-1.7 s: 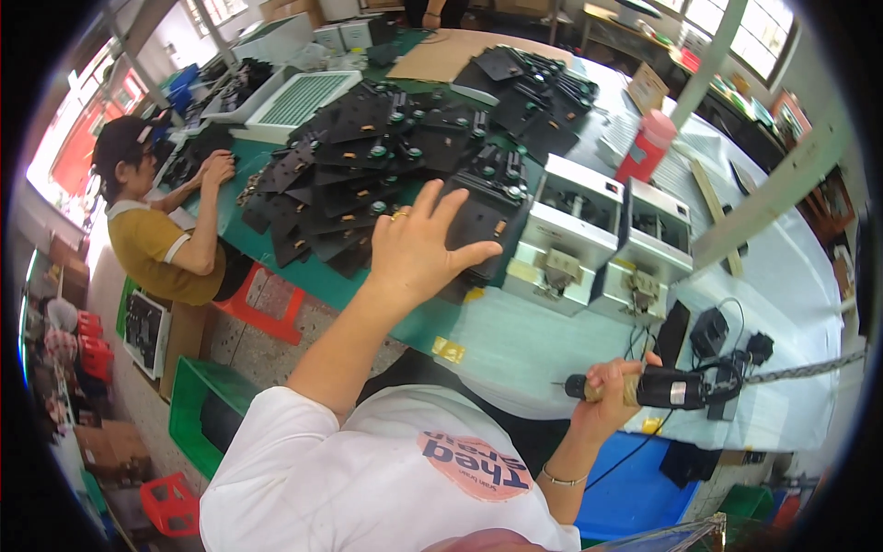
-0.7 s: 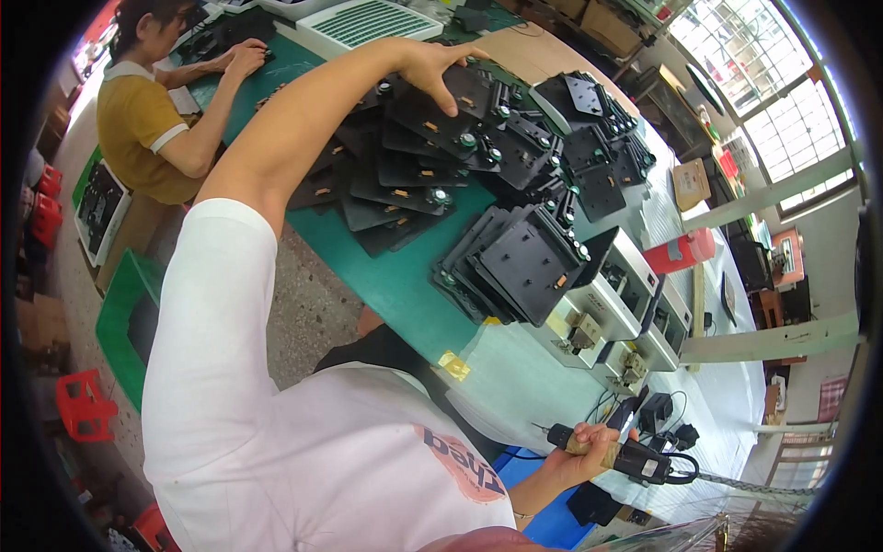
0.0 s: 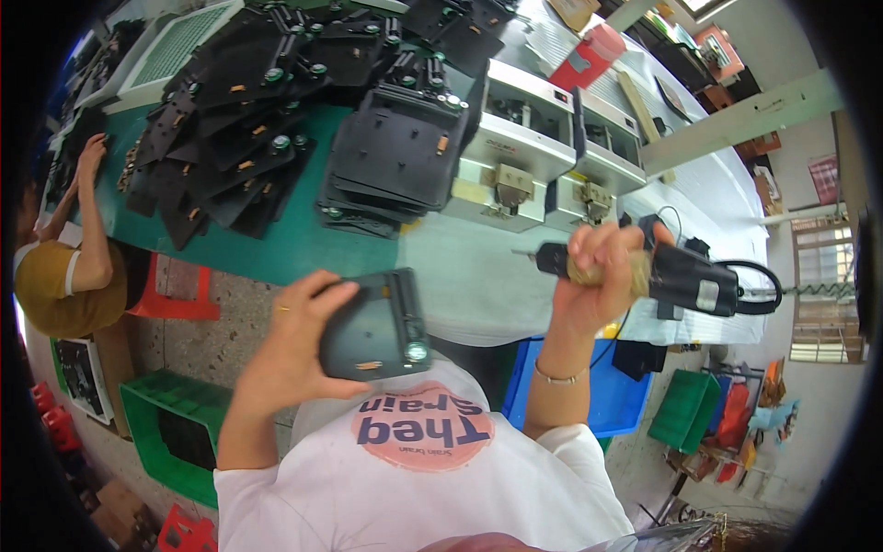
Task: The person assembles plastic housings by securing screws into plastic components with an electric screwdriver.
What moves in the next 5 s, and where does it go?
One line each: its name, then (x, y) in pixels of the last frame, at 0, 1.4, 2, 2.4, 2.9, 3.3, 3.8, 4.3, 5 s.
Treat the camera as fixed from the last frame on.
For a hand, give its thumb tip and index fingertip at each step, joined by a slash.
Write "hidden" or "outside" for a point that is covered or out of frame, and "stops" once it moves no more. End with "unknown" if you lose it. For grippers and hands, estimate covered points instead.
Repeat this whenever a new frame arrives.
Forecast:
black electric screwdriver with taped grip: (646, 273) (613, 187) (598, 295) (594, 294) (585, 296) (592, 284) (630, 230) (617, 212) (602, 305)
black plastic housing plate: (375, 327) (451, 285) (452, 281) stops
left hand: (362, 386)/(351, 288) (436, 336)/(453, 274) (470, 332)/(490, 322) (474, 328)/(490, 320) (471, 331)/(489, 321) (467, 329)/(492, 319) (467, 325)/(494, 317) (472, 331)/(495, 315) (471, 329)/(493, 306)
right hand: (618, 247)/(663, 217) (543, 175)/(588, 135) (562, 284)/(605, 240) (553, 283)/(603, 245) (521, 288)/(583, 260) (543, 276)/(597, 243) (590, 190)/(652, 173) (569, 175)/(624, 150) (559, 295)/(612, 260)

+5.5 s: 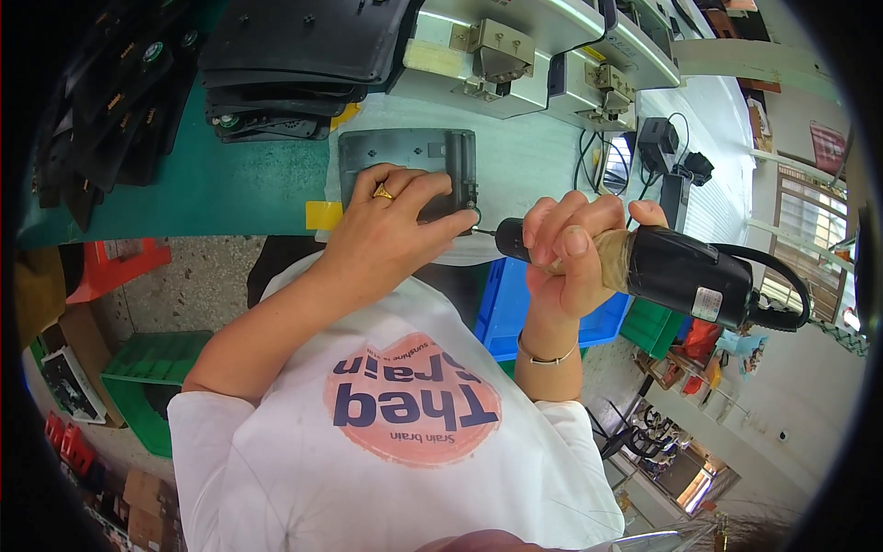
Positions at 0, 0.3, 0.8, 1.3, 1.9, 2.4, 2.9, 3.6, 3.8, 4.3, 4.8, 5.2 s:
black electric screwdriver with taped grip: (629, 262) (613, 274) (614, 278) (604, 288) (729, 215) (726, 183) (732, 147) (633, 237) (600, 237) (572, 233) (568, 240) (556, 261)
left hand: (441, 248)/(468, 223) (442, 248)/(469, 221) (460, 234)/(479, 217) (463, 224)/(473, 214) (443, 246)/(467, 218) (423, 243)/(447, 208) (422, 240)/(444, 205) (389, 251)/(409, 233) (390, 249)/(408, 236) (389, 250)/(410, 234) (406, 237)/(404, 229) (406, 237)/(403, 230)
right hand: (566, 235)/(643, 198) (544, 245)/(633, 205) (533, 243)/(631, 215) (525, 240)/(616, 239) (713, 157)/(754, 173) (713, 125)/(750, 144) (693, 97)/(742, 97) (564, 224)/(644, 164) (515, 229)/(599, 164) (478, 215)/(554, 164) (472, 214)/(555, 163) (468, 233)/(561, 181)

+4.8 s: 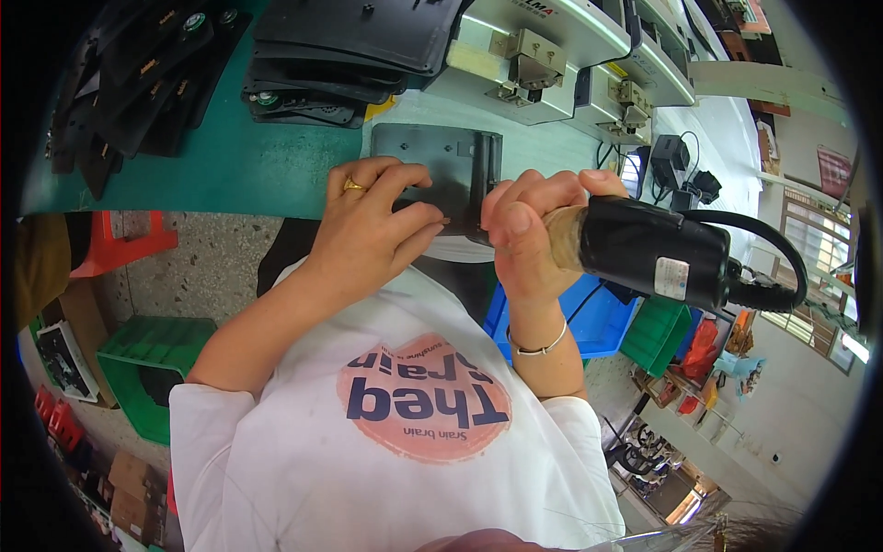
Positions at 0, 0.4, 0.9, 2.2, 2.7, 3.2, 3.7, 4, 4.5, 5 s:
black electric screwdriver with taped grip: (590, 240) (579, 260) (585, 228) (752, 149) (684, 242) (578, 251) (533, 243) (533, 247) (647, 281) (665, 236)
black plastic housing plate: (433, 179) (433, 180) (439, 176) (431, 182) (438, 176) (436, 174) (436, 175) (437, 172) (434, 175) (417, 244)
left hand: (428, 233)/(427, 224) (428, 233)/(426, 226) (432, 234)/(433, 219) (413, 249)/(420, 223) (419, 238)/(426, 201) (423, 241)/(428, 202) (421, 240)/(424, 206) (425, 244)/(428, 203) (430, 229)/(443, 161) (399, 343)/(407, 199)
right hand: (502, 210)/(581, 168) (498, 227)/(587, 185) (484, 207)/(564, 158) (691, 104)/(735, 95) (654, 220)/(715, 183) (507, 223)/(604, 180) (458, 222)/(549, 165) (458, 211)/(544, 183) (618, 253)/(664, 209) (643, 221)/(664, 190)

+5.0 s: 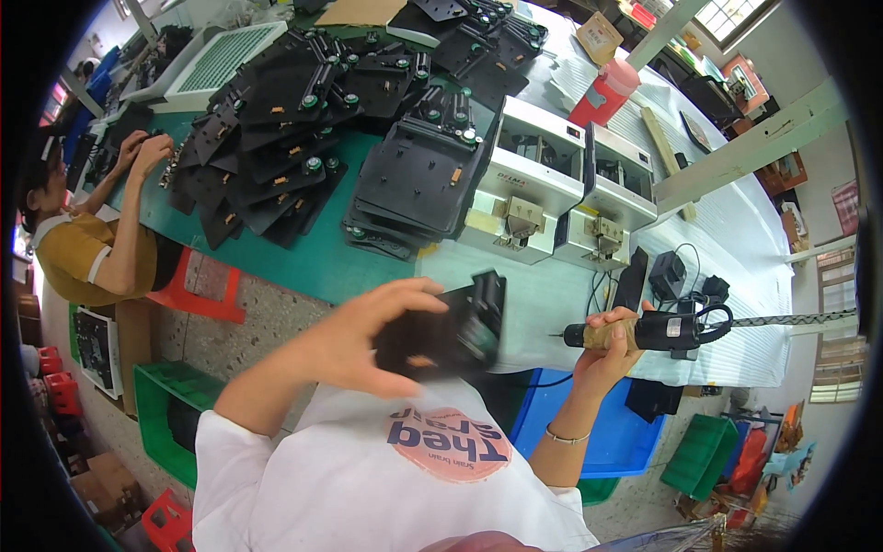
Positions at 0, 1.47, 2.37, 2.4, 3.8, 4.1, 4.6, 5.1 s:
black electric screwdriver with taped grip: (635, 333) (651, 340) stops
black plastic housing plate: (439, 331) (418, 168) (390, 159) (388, 161) (623, 439) (615, 399) hidden hidden
stack of black plastic housing plates: (414, 186) (414, 186) (398, 184) (395, 185) (615, 445) (620, 406) (618, 383) (617, 386)
left hand: (417, 392)/(436, 304) (439, 135)/(444, 85) (377, 151)/(379, 175) (373, 154)/(376, 178) (626, 445)/(619, 422) (621, 404)/(615, 406) (596, 385)/(600, 380) (621, 367)/(601, 367)
right hand: (621, 326)/(644, 300) (449, 225)/(475, 189) (444, 201)/(422, 209) (443, 200)/(418, 208) (631, 459)/(625, 443) (632, 417)/(635, 408) (627, 390)/(654, 378) (650, 421)/(646, 431)

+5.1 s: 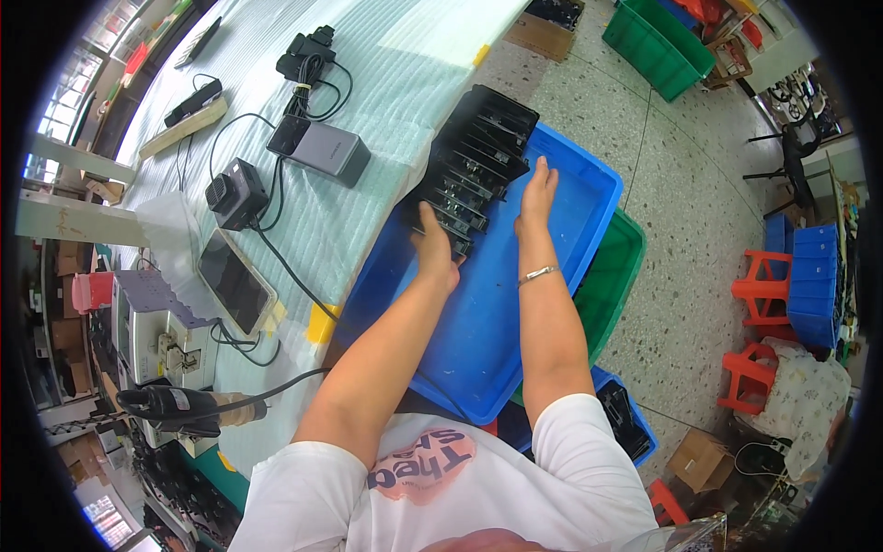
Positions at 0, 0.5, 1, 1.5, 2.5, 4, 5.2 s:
left hand: (414, 208)/(423, 220) (465, 217)/(409, 209) (461, 219)/(402, 191) (443, 199)/(407, 183) (433, 191)/(405, 175) (452, 209)/(422, 183) (451, 238)/(408, 200)
right hand: (530, 157)/(554, 157) (508, 149)/(539, 142) (472, 165)/(461, 148) (478, 191)/(477, 183) (467, 173)/(464, 146) (481, 179)/(487, 155) (494, 199)/(476, 190)

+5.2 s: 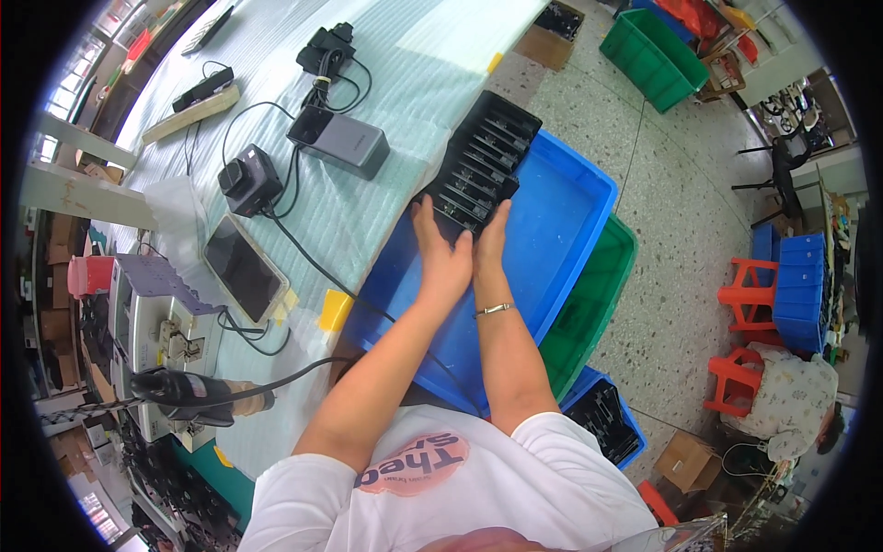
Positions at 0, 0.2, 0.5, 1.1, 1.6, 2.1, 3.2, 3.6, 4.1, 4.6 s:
black electric screwdriver with taped grip: (204, 396) (204, 396) (204, 396) (204, 396) (204, 396) (204, 396) (204, 396) (219, 403) (138, 496) (145, 485)
black plastic housing plate: hidden hidden hidden hidden hidden hidden (154, 473) (155, 479) (191, 506) (261, 460)
left hand: (462, 235)/(424, 196) (472, 297)/(447, 240) (418, 410)/(418, 374) (370, 481)/(367, 459) (365, 488)/(355, 468) (367, 474)/(364, 450) (184, 496)/(137, 471) (184, 502)/(138, 477) (228, 528)/(165, 510) (301, 477)/(233, 455)
right hand: (501, 201)/(482, 192) (528, 190)/(519, 184) (549, 176)/(539, 180) (526, 156)/(535, 160) (513, 179)/(523, 170) (520, 177)/(530, 170) (279, 346)/(281, 286) (250, 352)/(242, 299) (156, 455)/(127, 397) (164, 469)/(117, 401)

